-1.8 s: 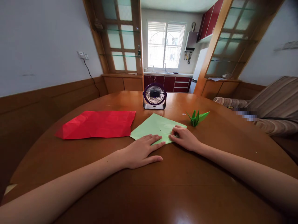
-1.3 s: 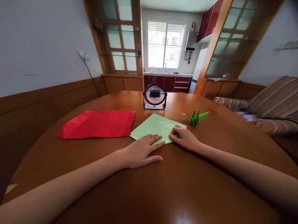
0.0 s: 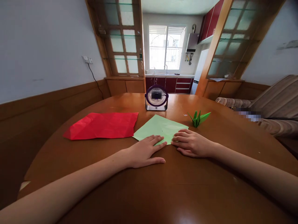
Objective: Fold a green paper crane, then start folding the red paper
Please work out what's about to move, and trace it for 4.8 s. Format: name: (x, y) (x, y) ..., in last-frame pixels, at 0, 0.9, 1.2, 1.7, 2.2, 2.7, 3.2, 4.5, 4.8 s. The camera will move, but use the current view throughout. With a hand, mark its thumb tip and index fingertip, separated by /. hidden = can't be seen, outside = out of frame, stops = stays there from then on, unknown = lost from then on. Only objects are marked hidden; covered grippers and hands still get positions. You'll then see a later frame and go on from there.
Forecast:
light green paper sheet: (160, 130) (160, 130) (160, 130) (160, 130) (161, 130) (161, 130) (165, 135) (166, 148) (162, 150)
left hand: (165, 163)/(167, 143) (166, 163)/(170, 145) (166, 161)/(168, 146) (154, 152)/(149, 156) (156, 141)/(162, 140) (157, 145)/(161, 144) (161, 141)/(155, 138) (153, 145)/(161, 138) (149, 141)/(160, 140)
right hand: (178, 150)/(170, 146) (180, 149)/(171, 145) (180, 150)/(171, 146) (180, 149)/(171, 147) (179, 149)/(170, 146) (179, 136)/(173, 134) (176, 148)/(168, 145) (173, 126)/(174, 128) (172, 126)/(171, 121)

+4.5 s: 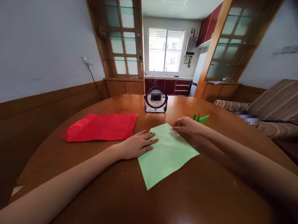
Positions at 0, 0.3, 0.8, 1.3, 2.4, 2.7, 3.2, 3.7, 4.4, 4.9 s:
light green paper sheet: (165, 151) (162, 153) (161, 153) (161, 155) stops
left hand: (152, 148)/(160, 140) (148, 144)/(159, 142) (154, 141)/(158, 141) (154, 143)/(157, 140) (155, 143)/(160, 135) (155, 144)/(160, 135) (155, 144)/(160, 135) (155, 144)/(160, 135) (155, 144)/(159, 135) (154, 139)/(158, 133)
right hand: (173, 128)/(174, 130) (171, 128)/(170, 123) (170, 131)/(170, 131) (171, 136)/(163, 133) (169, 148)/(160, 142) (169, 148)/(160, 143) stops

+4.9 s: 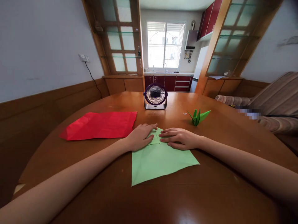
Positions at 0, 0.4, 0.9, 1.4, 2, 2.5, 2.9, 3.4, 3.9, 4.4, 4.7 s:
left hand: (153, 136)/(158, 130) (155, 137)/(159, 130) (154, 137)/(159, 130) (154, 137)/(158, 131) (156, 140)/(161, 136) (157, 139)/(160, 138) (157, 138)/(161, 135) (155, 139)/(161, 135) (156, 139)/(161, 135) (157, 139)/(160, 136) (174, 149)/(173, 135)
right hand: (170, 145)/(159, 142) (170, 145)/(160, 141) (170, 146)/(160, 142) (170, 145)/(160, 142) (170, 145)/(160, 142) (169, 144)/(160, 137) (169, 144)/(160, 137) (169, 144)/(161, 137) (176, 146)/(168, 140) (184, 145)/(181, 145) (183, 145)/(180, 145)

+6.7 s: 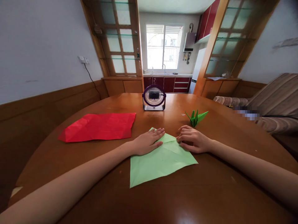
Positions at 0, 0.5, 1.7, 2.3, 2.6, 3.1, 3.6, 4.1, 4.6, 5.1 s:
light green paper sheet: (159, 154) (160, 155) (160, 154) (160, 154) (159, 155) (166, 155) (171, 147) (160, 132) stops
left hand: (164, 143)/(168, 133) (165, 148)/(170, 138) (158, 136)/(161, 132) (156, 137)/(160, 131) (156, 136)/(160, 132) (155, 139)/(155, 131) (153, 138)/(153, 132) (153, 129)/(144, 130) (149, 132)/(142, 138) (145, 146)/(155, 135)
right hand: (181, 146)/(178, 145) (183, 140)/(183, 143) (180, 144)/(174, 143) (172, 144)/(165, 138) (181, 144)/(177, 145) (181, 141)/(179, 143) (175, 145)/(168, 143) (167, 139)/(162, 135) (169, 143)/(164, 142) (176, 143)/(169, 143)

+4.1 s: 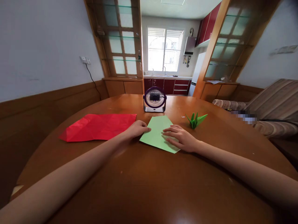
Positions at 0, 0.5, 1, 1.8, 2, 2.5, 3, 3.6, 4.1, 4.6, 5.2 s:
light green paper sheet: (160, 133) (160, 131) (160, 132) (159, 134) (158, 134) (158, 134) (157, 134) (156, 135) (158, 140) stops
left hand: (153, 130)/(145, 132) (150, 133)/(143, 139) (145, 147)/(155, 137) (152, 140)/(153, 139) (150, 138)/(149, 133) (147, 138)/(148, 132) (166, 148)/(166, 136) (161, 142)/(161, 127) (152, 148)/(166, 145) (153, 155)/(161, 153) (153, 150)/(159, 148)
right hand: (167, 140)/(162, 137) (169, 144)/(164, 143) (176, 145)/(169, 144) (173, 139)/(175, 143) (173, 136)/(170, 133) (174, 137)/(169, 134) (173, 137)/(169, 135) (173, 140)/(169, 133) (177, 145)/(170, 140) (176, 149)/(164, 147) (179, 145)/(176, 146)

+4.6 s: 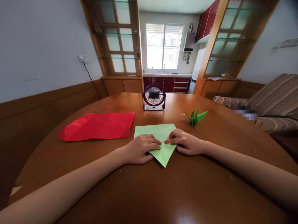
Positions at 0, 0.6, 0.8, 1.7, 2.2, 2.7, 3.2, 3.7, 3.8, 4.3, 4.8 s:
left hand: (153, 153)/(161, 152) (153, 149)/(159, 146) (157, 141)/(155, 145) (151, 137)/(148, 124) (160, 138)/(162, 131) (163, 137)/(163, 129) unknown
right hand: (176, 147)/(164, 145) (179, 143)/(176, 144) (178, 140)/(180, 145) (175, 136)/(181, 138) (175, 136)/(181, 138) (173, 144)/(165, 132) (172, 151)/(165, 134) stops

